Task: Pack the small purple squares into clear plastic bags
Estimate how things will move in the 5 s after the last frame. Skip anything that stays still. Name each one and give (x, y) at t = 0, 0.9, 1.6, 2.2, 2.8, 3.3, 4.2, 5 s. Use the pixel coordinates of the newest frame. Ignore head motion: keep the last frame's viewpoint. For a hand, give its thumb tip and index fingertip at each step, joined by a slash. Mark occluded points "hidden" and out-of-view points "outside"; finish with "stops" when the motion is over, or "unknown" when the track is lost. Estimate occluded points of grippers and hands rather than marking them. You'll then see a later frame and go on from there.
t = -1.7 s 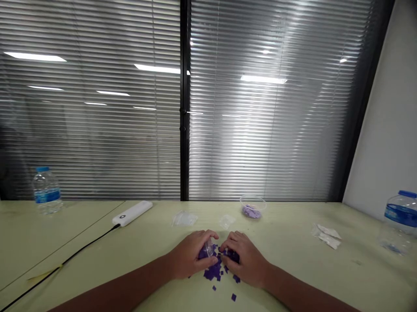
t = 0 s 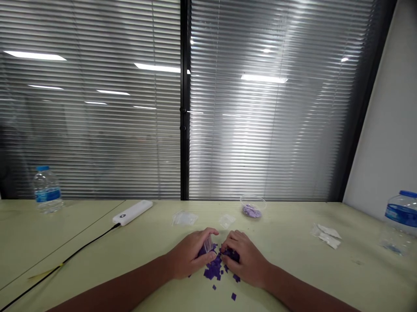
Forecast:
left hand: (216, 253)/(219, 234) (216, 250)/(219, 233) (215, 253)/(220, 236) (215, 252)/(220, 236) (217, 252)/(219, 249) (218, 255)/(219, 250) (218, 260)/(219, 252) (218, 263)/(218, 252)

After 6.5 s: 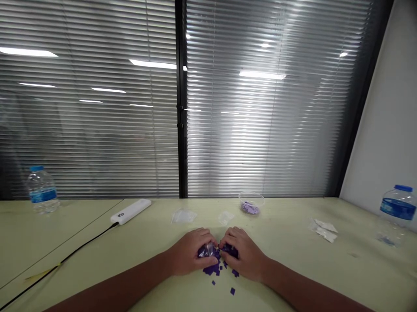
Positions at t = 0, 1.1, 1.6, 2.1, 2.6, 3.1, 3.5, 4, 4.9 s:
left hand: (218, 263)/(217, 249) (218, 264)/(217, 249) (218, 264)/(217, 249) (217, 264)/(217, 249) (218, 264)/(216, 248) (218, 264)/(216, 249) (217, 264)/(216, 248) (217, 264)/(216, 249) (215, 261)/(219, 238)

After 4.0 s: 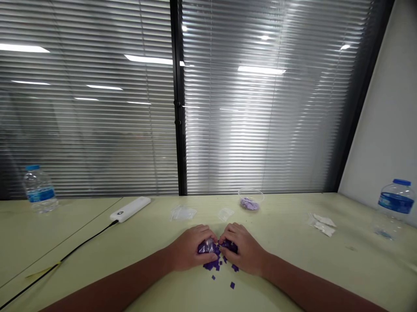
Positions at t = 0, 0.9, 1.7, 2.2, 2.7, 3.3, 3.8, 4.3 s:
small clear plastic bag: (207, 246) (208, 243) (207, 240) (206, 235) (207, 244) stops
left hand: (217, 259)/(216, 244) (215, 256)/(219, 234) (215, 248)/(218, 233) (214, 238)/(216, 228) (216, 254)/(216, 241) stops
right hand: (224, 250)/(222, 247) (224, 250)/(221, 247) (225, 249)/(221, 246) (224, 250)/(218, 243) (223, 250)/(220, 246) (221, 258)/(220, 253) (223, 251)/(221, 253) (223, 252)/(222, 253)

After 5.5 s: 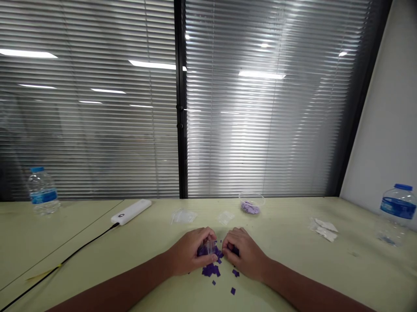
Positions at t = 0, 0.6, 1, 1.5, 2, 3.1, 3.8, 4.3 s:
left hand: (217, 259)/(215, 244) (216, 261)/(220, 232) (217, 266)/(222, 235) (218, 263)/(221, 247) (217, 255)/(214, 254) (217, 256)/(213, 255) (217, 257)/(215, 252) (217, 257)/(216, 252)
right hand: (226, 250)/(226, 253) (224, 254)/(218, 254) (222, 265)/(212, 257) (221, 262)/(220, 264) (225, 254)/(225, 256) (224, 257)/(227, 258) stops

